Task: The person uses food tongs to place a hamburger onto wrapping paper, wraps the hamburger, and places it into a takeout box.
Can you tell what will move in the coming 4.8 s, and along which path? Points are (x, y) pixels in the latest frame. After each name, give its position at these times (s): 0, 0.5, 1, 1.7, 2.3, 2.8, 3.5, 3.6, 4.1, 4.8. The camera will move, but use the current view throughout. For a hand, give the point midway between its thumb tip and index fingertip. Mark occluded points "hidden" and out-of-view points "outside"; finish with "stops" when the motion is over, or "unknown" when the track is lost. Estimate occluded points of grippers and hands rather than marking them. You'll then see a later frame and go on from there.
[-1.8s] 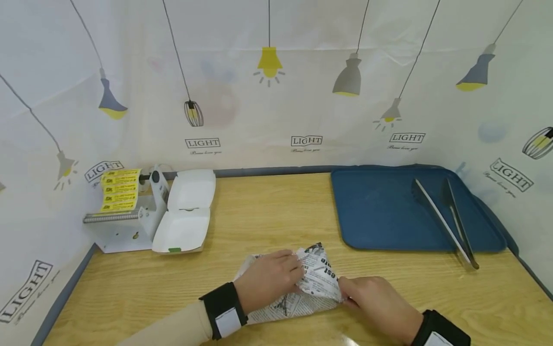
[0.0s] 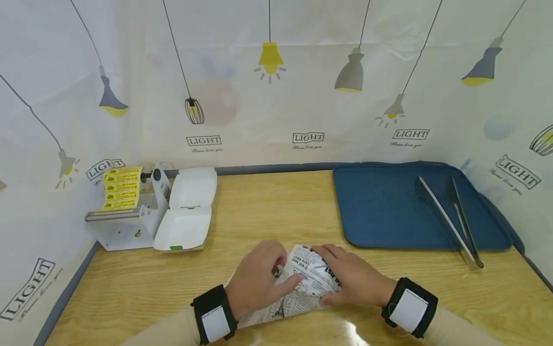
hamburger in newsprint wrapping paper: (304, 282) (299, 282) (289, 282) (288, 282) (289, 281) (289, 281) (289, 280) (289, 280) (292, 278) (304, 277)
left hand: (295, 269) (282, 268) (254, 251) (224, 293) (224, 287) (227, 286) (230, 285) (231, 283) (246, 248) (301, 246)

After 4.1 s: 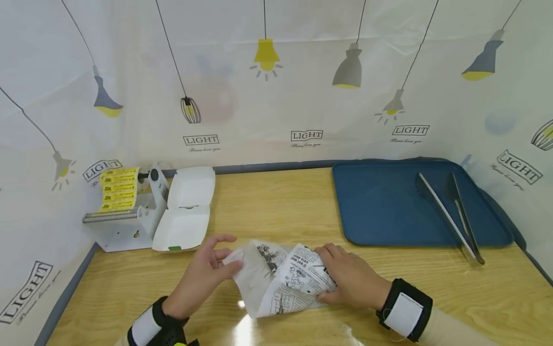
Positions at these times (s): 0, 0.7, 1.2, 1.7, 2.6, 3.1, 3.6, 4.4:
hamburger in newsprint wrapping paper: (291, 278) (303, 276) (306, 274) (312, 274) stops
left hand: (244, 248) (300, 245) (307, 266) (307, 263) (309, 263) (309, 251) (302, 251) (301, 263)
right hand: (314, 270) (316, 274) (313, 271) (317, 260) (323, 260) (333, 262) (334, 261) (326, 260)

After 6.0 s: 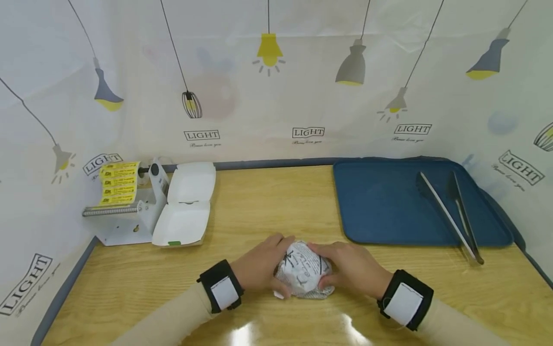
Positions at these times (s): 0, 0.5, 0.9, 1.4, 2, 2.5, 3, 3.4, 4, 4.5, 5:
hamburger in newsprint wrapping paper: (302, 270) (303, 272) (300, 274) (295, 276) (294, 276) (294, 275) (294, 276) (294, 276) (295, 276) (295, 278) (297, 285)
yellow sticker label: (117, 201) (117, 201) (117, 201) (117, 201) (117, 201) (117, 201) (117, 201) (105, 210) (103, 218) (273, 256) (320, 274)
left hand: (294, 262) (291, 265) (289, 265) (266, 243) (115, 223) (129, 217) (126, 228) (100, 215) (95, 217) (260, 239) (307, 252)
right hand: (312, 261) (306, 262) (299, 261) (299, 265) stops

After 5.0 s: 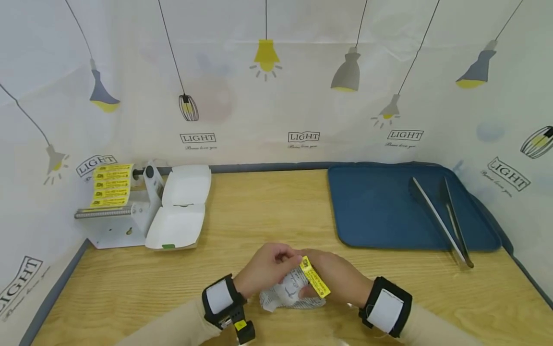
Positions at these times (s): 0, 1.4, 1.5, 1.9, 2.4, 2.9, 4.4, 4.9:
hamburger in newsprint wrapping paper: (291, 288) (296, 284) (297, 284) (294, 278) (293, 276) (292, 276) (287, 271) (288, 271)
left hand: (302, 255) (300, 265) (302, 263) (295, 246) (297, 249) (296, 246) (188, 234) (195, 251)
right hand: (294, 269) (308, 277) (308, 277) (305, 274) (303, 275) (302, 272) stops

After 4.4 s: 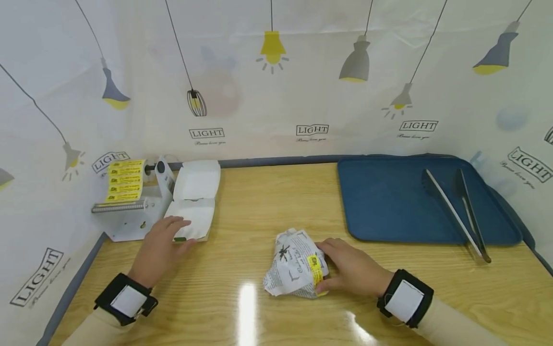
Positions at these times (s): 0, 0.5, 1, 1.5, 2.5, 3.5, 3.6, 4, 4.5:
hamburger in newsprint wrapping paper: (296, 265) (296, 265) (295, 266) (296, 265) (301, 267) (327, 268) stops
clamshell takeout box: (194, 201) (200, 204) (224, 218) (225, 218) (230, 222) (230, 230) (235, 243) (242, 281) (241, 286)
yellow sticker label: (317, 272) (317, 271) (316, 271) (317, 271) (322, 272) (348, 272) stops
left hand: (199, 228) (206, 244) (222, 264) (223, 265) (210, 266) (201, 253) (198, 256) (207, 258) (309, 255)
right hand: (311, 263) (311, 263) (311, 263) (311, 263) (315, 263) (338, 267) (341, 269) stops

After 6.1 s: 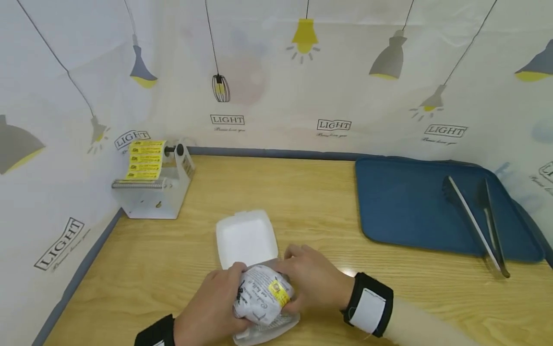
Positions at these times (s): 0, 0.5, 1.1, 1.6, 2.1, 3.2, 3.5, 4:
hamburger in newsprint wrapping paper: (263, 294) (269, 298) (274, 294) (281, 260) (281, 260) hidden hidden hidden
clamshell takeout box: (254, 269) (260, 269) (270, 262) (284, 242) (288, 227) (290, 252) stops
yellow sticker label: (279, 292) (288, 294) (294, 290) (298, 268) (298, 268) hidden hidden hidden
left hand: (255, 291) (264, 292) (265, 279) (251, 202) (258, 180) (278, 258) stops
right hand: (274, 287) (285, 292) (291, 284) (312, 214) (318, 181) (311, 259) (310, 263) (310, 268)

